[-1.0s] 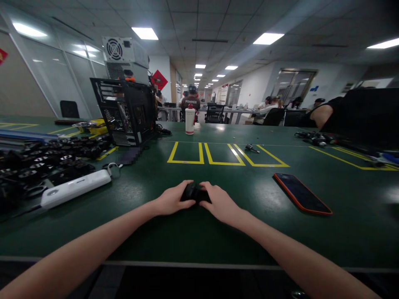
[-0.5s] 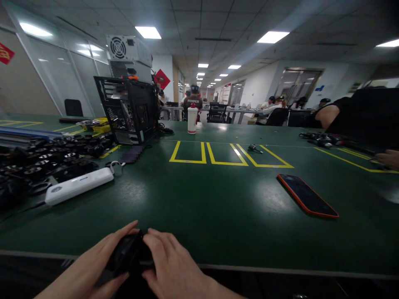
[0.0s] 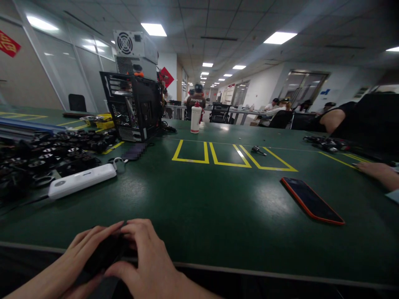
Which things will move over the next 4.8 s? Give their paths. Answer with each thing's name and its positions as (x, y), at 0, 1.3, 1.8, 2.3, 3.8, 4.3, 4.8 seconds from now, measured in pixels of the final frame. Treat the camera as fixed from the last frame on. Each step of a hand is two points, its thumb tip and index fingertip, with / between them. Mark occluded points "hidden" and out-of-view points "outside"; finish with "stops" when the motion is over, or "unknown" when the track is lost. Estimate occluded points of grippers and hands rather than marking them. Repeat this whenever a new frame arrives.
black computer mouse: (110, 251) hidden hidden hidden (202, 172) stops
right hand: (104, 278)/(120, 231) (150, 279)/(150, 246) (225, 248)/(218, 233) (241, 216)/(235, 207) (208, 177)/(206, 165) (209, 176)/(207, 167) (209, 175)/(207, 169)

